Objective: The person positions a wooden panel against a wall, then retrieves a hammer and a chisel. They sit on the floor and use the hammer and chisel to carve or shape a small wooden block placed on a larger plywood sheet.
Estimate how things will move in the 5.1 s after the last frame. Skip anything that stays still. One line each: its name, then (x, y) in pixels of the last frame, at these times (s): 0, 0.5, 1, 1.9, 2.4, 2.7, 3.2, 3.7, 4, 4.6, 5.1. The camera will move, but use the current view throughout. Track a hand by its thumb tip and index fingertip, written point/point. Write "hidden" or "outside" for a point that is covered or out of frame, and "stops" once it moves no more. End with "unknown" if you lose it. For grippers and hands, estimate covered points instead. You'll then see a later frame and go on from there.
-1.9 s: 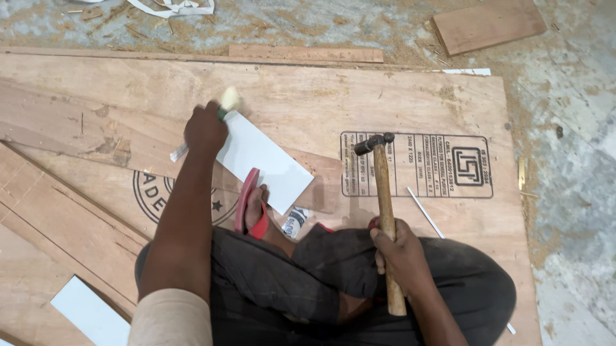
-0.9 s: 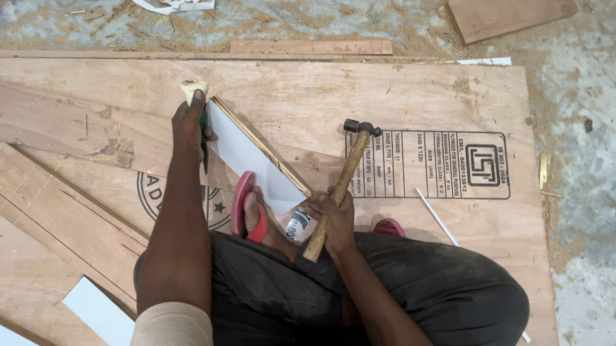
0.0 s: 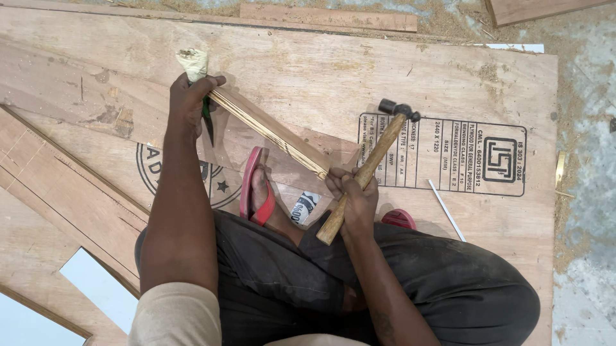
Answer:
ball-peen hammer with wooden handle: (372, 163) (378, 162) (373, 164) (379, 176) (376, 175) (377, 175) (378, 175) (375, 168) (373, 168) (372, 168) (406, 166)
chisel with green and cream handle: (201, 91) (222, 103) (260, 108) (233, 138) (303, 87) (354, 120) (354, 113) (360, 116) (365, 124) (369, 129) (367, 124)
small plywood block with one white face: (270, 133) (281, 133) (296, 136) (276, 146) (279, 152) stops
left hand: (213, 83)/(212, 78) (224, 112)/(221, 103) (264, 114)/(274, 101) (243, 143)/(242, 130) (313, 104)/(317, 75) (374, 127)/(364, 100) (353, 124)/(356, 98) (367, 128)/(362, 109) (366, 136)/(366, 115) (368, 143)/(370, 118) (367, 137)/(367, 115)
right hand: (347, 177)/(354, 170) (354, 170)/(361, 167) (350, 175)/(356, 171) (356, 186)/(362, 182) (352, 188)/(361, 184) (353, 188)/(362, 185) (353, 188)/(362, 185) (351, 182)/(359, 181) (350, 182)/(359, 181) (349, 182)/(358, 180) (383, 182)/(387, 176)

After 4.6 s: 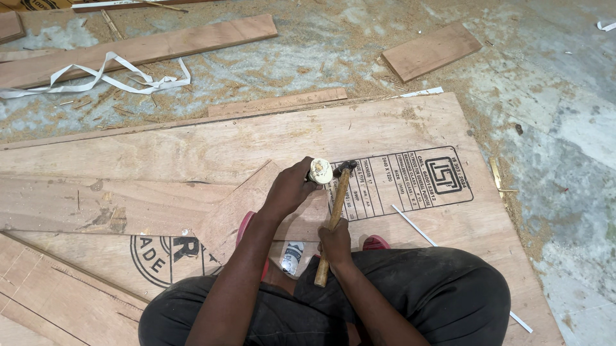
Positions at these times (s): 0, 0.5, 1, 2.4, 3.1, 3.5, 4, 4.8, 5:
ball-peen hammer with wooden handle: (336, 210) (355, 196) (349, 207) (368, 202) (388, 184) (349, 209) (361, 211) stops
chisel with green and cream handle: (318, 176) (316, 172) (313, 171) (317, 172) (311, 170) (280, 164) (283, 170) (291, 169) (300, 173)
small plywood block with one white face: (247, 206) (247, 206) (247, 206) (247, 206) (247, 206) (247, 206) (244, 203) (233, 212) (231, 216)
left hand: (320, 186)/(316, 167) (319, 182)/(313, 166) (317, 181)/(309, 168) (315, 182)/(312, 171) (309, 180)/(304, 169) (291, 165)/(284, 152) (291, 173)/(284, 159) (290, 178)/(283, 167) (303, 188)/(298, 163)
right hand: (320, 228)/(328, 225) (340, 214)/(344, 209) (343, 232)/(348, 221) (358, 233)/(355, 224) (366, 235)/(368, 223) (345, 242)/(345, 233) (356, 238)/(352, 231) (354, 236)/(352, 231) (354, 232)/(353, 229)

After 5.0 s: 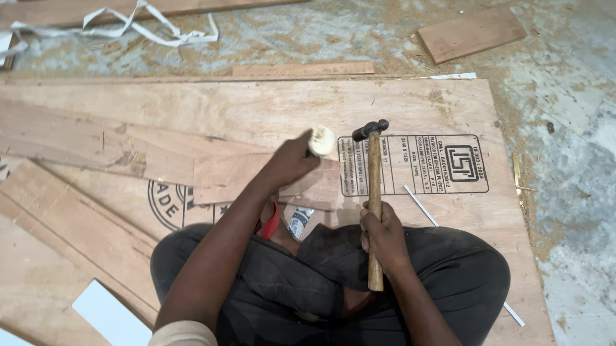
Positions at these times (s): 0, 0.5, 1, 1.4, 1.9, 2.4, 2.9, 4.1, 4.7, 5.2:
ball-peen hammer with wooden handle: (374, 188) (373, 190) (368, 192) (371, 190) (374, 191) (349, 231) (367, 211) (366, 216) (341, 221) (345, 198)
chisel with green and cream handle: (317, 147) (320, 172) (315, 161) (318, 170) (320, 178) (317, 179) (317, 176) (312, 171) (306, 169) (305, 165)
left hand: (318, 162)/(316, 137) (319, 185)/(319, 158) (319, 174)/(318, 154) (319, 182)/(322, 156) (319, 188)/(323, 162) (316, 188)/(321, 165) (316, 188)/(319, 165) (311, 185)/(316, 159) (308, 179)/(308, 158) (306, 176)/(305, 154)
right hand: (363, 212)/(362, 209) (361, 213)/(360, 208) (359, 215)/(358, 210) (361, 212)/(360, 208) (363, 226)/(362, 215) (347, 261)/(351, 250) (359, 257)/(372, 242) (358, 248)/(355, 243) (336, 249)/(342, 249) (343, 238)/(347, 233)

